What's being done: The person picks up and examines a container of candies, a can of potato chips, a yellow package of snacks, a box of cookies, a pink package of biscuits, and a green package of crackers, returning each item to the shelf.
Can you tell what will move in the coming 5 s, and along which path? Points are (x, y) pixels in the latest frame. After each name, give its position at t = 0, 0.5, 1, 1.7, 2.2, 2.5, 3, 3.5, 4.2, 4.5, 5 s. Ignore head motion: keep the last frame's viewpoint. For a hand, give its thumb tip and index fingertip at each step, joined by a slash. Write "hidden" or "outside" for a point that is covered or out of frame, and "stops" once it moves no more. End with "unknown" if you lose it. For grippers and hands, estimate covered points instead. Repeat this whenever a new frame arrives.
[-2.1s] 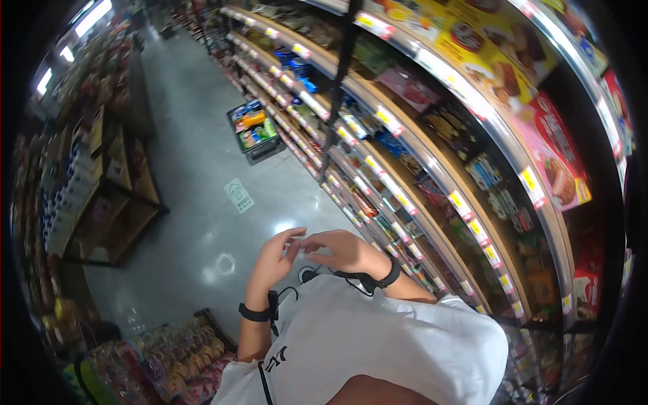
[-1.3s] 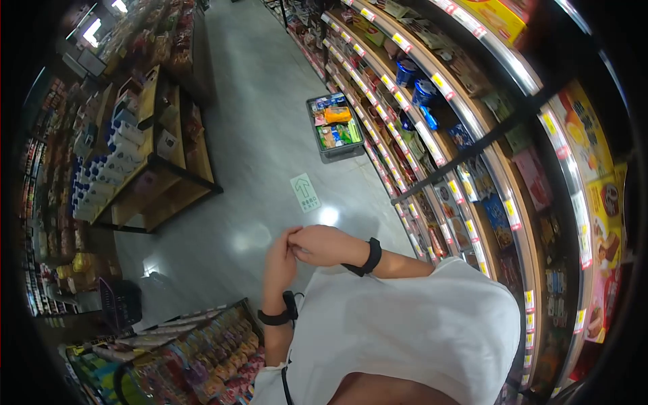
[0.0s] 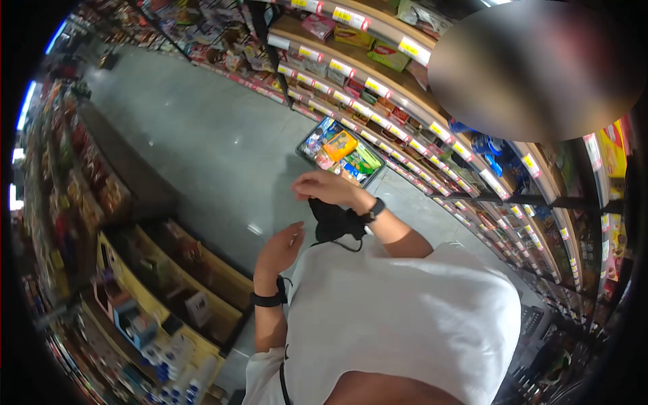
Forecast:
blue Oreo cookie box: (322, 134) (322, 134) (319, 131) (267, 124) (386, 289) (400, 355) (394, 318) (369, 231) (456, 201) (489, 194) hidden
left hand: (301, 234)/(300, 225) (278, 177)/(280, 176) (276, 187)/(282, 183) (241, 128)/(240, 111) (345, 297)/(366, 282) (380, 376)/(413, 375) (376, 349)/(407, 340) (337, 259)/(350, 198) (410, 224)/(407, 172) (446, 239)/(449, 201) (359, 141)/(372, 122)
right hand: (297, 186)/(293, 189) (310, 150)/(315, 153) (310, 135)/(315, 143) (292, 137)/(287, 109) (415, 295)/(437, 283) (425, 332)/(427, 316) (426, 298)/(423, 280) (418, 240)/(426, 223) (471, 227)/(508, 208) (470, 221)/(504, 195) unknown

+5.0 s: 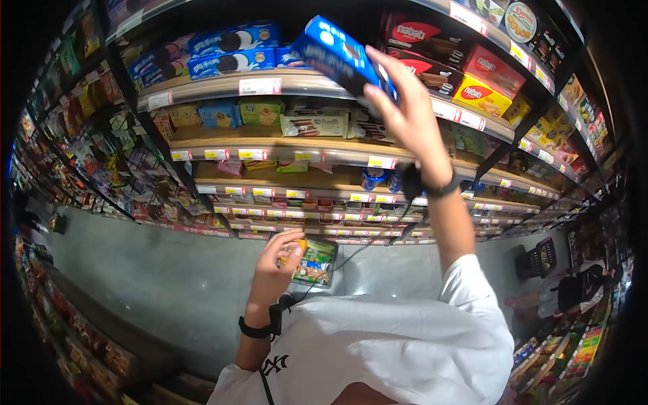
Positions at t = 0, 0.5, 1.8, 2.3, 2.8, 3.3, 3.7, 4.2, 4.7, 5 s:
blue Oreo cookie box: (344, 61) (324, 36) (294, 35) hidden hidden hidden hidden (359, 43) stops
yellow snack package: (299, 249) (299, 249) (299, 249) (299, 249) (299, 249) (290, 258) (281, 250) (361, 267) (460, 316) (483, 316)
left hand: (299, 251)/(300, 235) (222, 248)/(225, 237) (216, 249)/(220, 240) (241, 263)/(244, 258) (299, 305)/(298, 301) (289, 295)/(285, 290) (285, 283)/(267, 247) (342, 272)/(344, 261) (460, 313)/(459, 303) (486, 308)/(483, 304)
right hand: (369, 90)/(371, 52) (333, 38)/(322, 20) (264, 26)/(266, 14) (311, 246)/(308, 245) (301, 264)/(305, 271) (293, 262)/(296, 270) (288, 260)/(294, 270) (415, 281)/(423, 271) (472, 335)/(466, 327) (498, 333)/(482, 329)

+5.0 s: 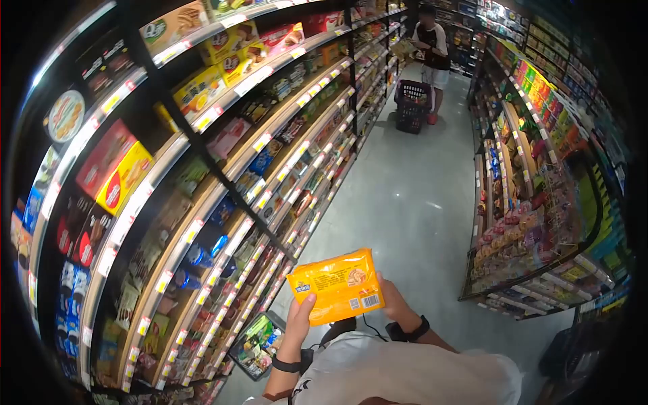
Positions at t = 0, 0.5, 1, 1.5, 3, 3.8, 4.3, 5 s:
yellow snack package: (336, 287) (353, 200) (360, 172) (359, 236) (412, 151) (393, 109) (379, 84) (378, 74)
left hand: (310, 294)/(315, 285) (338, 205)/(337, 196) (365, 181)/(350, 175) (370, 245)/(352, 250) (416, 157)/(399, 159) (394, 113)/(381, 113) (370, 79)/(368, 84) (376, 69)/(370, 72)
right hand: (378, 275)/(360, 287) (387, 195)/(375, 205) (374, 157)/(366, 169) (369, 198)/(354, 215) (425, 126)/(416, 134) (407, 94)/(399, 100) (394, 75)/(388, 83) (386, 69)/(383, 74)

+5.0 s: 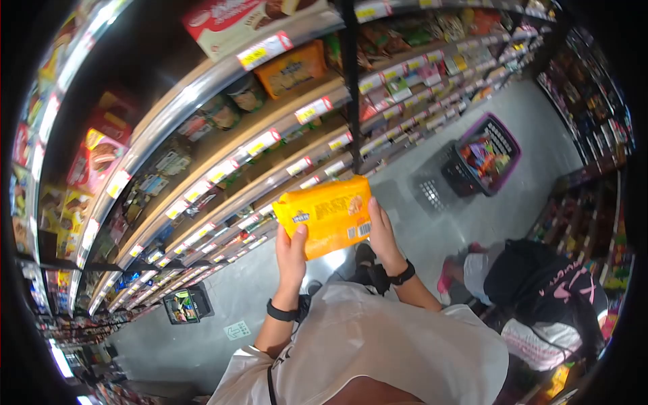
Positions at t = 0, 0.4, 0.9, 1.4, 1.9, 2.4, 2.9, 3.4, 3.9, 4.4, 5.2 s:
yellow snack package: (325, 216) (262, 258) (240, 319) (295, 272) (337, 142) (296, 83) stops
left hand: (300, 226)/(297, 212) (278, 289)/(248, 272) (225, 350)/(203, 324) (285, 305)/(266, 277) (322, 169)/(297, 147) (284, 99)/(270, 96) (285, 96)/(262, 97) unknown
right hand: (370, 199)/(357, 200) (281, 276)/(276, 245) (261, 332)/(245, 311) (321, 264)/(316, 244) (365, 147)/(370, 121) (315, 78)/(326, 56) (341, 95)/(339, 66) (273, 245)/(257, 241) (235, 330)/(228, 332) (171, 349)/(169, 349) (150, 360)/(151, 359)

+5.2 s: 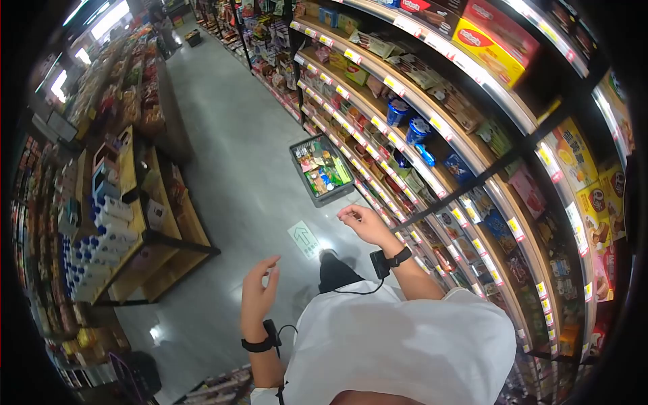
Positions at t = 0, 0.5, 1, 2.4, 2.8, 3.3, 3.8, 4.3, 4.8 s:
green snack can: (317, 182) (317, 182) (317, 182) (306, 143) (277, 107) (289, 139) (320, 207) (373, 227) (407, 289)
left hand: (276, 269)/(278, 258) (217, 163)/(220, 161) (216, 101)/(220, 100) (255, 97)/(258, 99) (265, 76)/(272, 88) (269, 103)/(294, 108) (293, 173)/(329, 173) (350, 213)/(399, 205) (396, 287)/(444, 288)
right hand: (342, 218)/(340, 216) (263, 125)/(265, 127) (301, 104)/(302, 105) (300, 121)/(306, 133) (262, 84)/(281, 80) (265, 128)/(299, 121) (290, 201)/(322, 215) (363, 206)/(399, 222) (408, 279)/(441, 312)

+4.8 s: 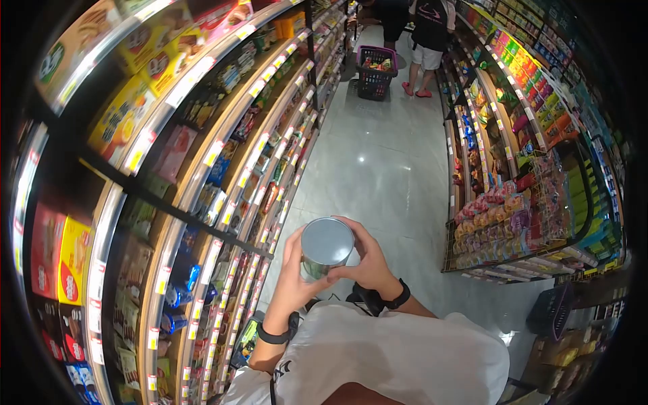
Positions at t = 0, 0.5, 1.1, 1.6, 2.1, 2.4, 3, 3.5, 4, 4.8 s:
green snack can: (326, 249) (411, 179) (386, 135) (334, 101) (359, 63) (354, 63) (305, 92) (299, 72) (277, 38) (283, 22)
left hand: (336, 276)/(312, 230) (409, 189)/(405, 152) (385, 146)/(377, 112) (339, 113)/(325, 91) (367, 66)/(345, 65) (370, 68)/(343, 65) (327, 97)/(297, 90) (301, 79)/(292, 65) (294, 54)/(279, 46) (286, 61)/(280, 59)
right hand: (326, 276)/(335, 219) (417, 193)/(424, 149) (390, 141)/(391, 110) (339, 104)/(335, 79) (375, 58)/(354, 49) (367, 46)/(342, 53) (313, 80)/(301, 97) (305, 67)/(294, 67) (282, 44)/(275, 39) (275, 25)/(279, 17)

